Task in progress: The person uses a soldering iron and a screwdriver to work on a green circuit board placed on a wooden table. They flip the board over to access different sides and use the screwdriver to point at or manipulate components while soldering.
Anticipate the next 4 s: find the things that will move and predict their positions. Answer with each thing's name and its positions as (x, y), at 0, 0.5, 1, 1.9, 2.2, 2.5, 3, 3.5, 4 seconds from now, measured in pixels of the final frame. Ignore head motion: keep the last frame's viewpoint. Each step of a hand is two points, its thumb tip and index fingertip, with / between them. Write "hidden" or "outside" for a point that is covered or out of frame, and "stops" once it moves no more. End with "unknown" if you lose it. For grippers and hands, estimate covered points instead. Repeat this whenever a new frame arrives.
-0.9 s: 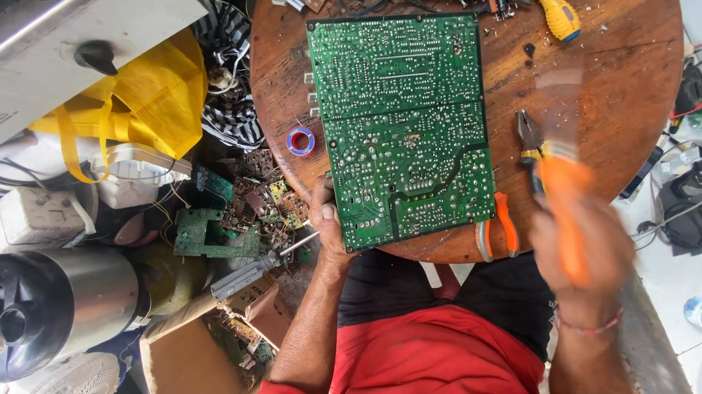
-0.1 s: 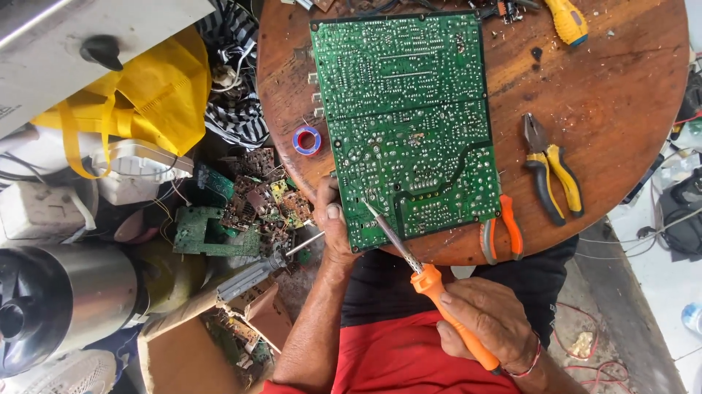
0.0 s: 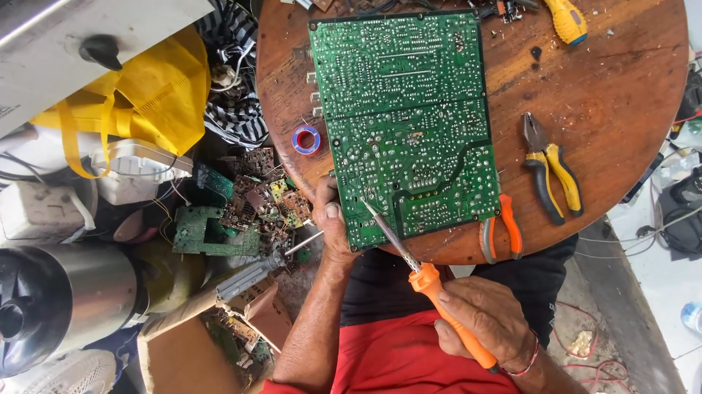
large green circuit board: (404, 129) (403, 128) (404, 128) (396, 124) (389, 134) (395, 124) stops
orange-handled soldering iron: (432, 288) (430, 286) (442, 286) (560, 181) (520, 227) (449, 289) stops
left hand: (330, 208)/(350, 191) (330, 209)/(350, 190) (331, 210)/(351, 194) (324, 211)/(344, 194) (313, 211)/(337, 199) (322, 212)/(344, 189) (325, 214)/(342, 197) stops
right hand: (436, 319)/(443, 296) (435, 318)/(441, 296) (460, 321)/(460, 294) (584, 227)/(573, 213) (531, 273)/(544, 244) (460, 327)/(466, 301) (458, 325)/(464, 297) (462, 329)/(466, 303) (457, 328)/(461, 303)

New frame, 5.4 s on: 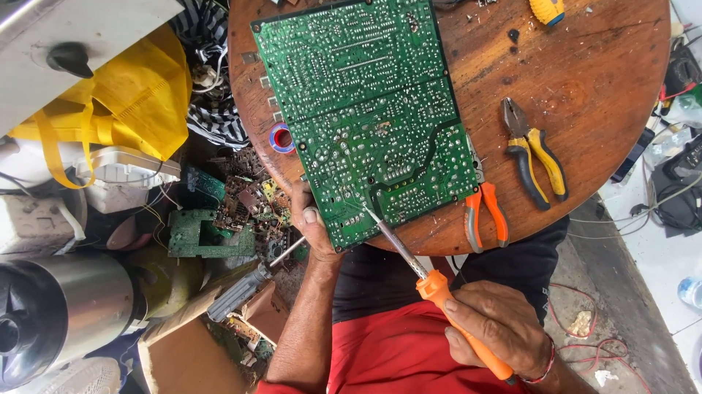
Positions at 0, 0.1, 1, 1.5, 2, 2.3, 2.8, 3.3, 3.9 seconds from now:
large green circuit board: (366, 118) (367, 119) (361, 118) (365, 120) (385, 124) (388, 126) (394, 125) (391, 132) (372, 124)
orange-handled soldering iron: (437, 291) (435, 293) (431, 288) (438, 285) (472, 249) (484, 228) (444, 232) (434, 303) (511, 217)
gray-handled screwdriver: (257, 278) (257, 279) (258, 281) (258, 279) (251, 268) (250, 270) (253, 271) (254, 273) (266, 292)
left hand: (305, 217)/(324, 197) (305, 216)/(324, 197) (304, 216)/(322, 201) (305, 218)/(323, 196) (309, 214)/(328, 199) (314, 215)/(330, 203) (318, 213)/(337, 197) (316, 215)/(337, 194) (320, 203)/(334, 188)
right hand: (447, 325)/(450, 302) (445, 326)/(448, 303) (438, 319)/(441, 298) (453, 322)/(453, 293) (510, 272)/(491, 247) (526, 251)/(499, 224) (492, 269)/(453, 262) (481, 349)/(455, 339) (505, 244)/(509, 229)

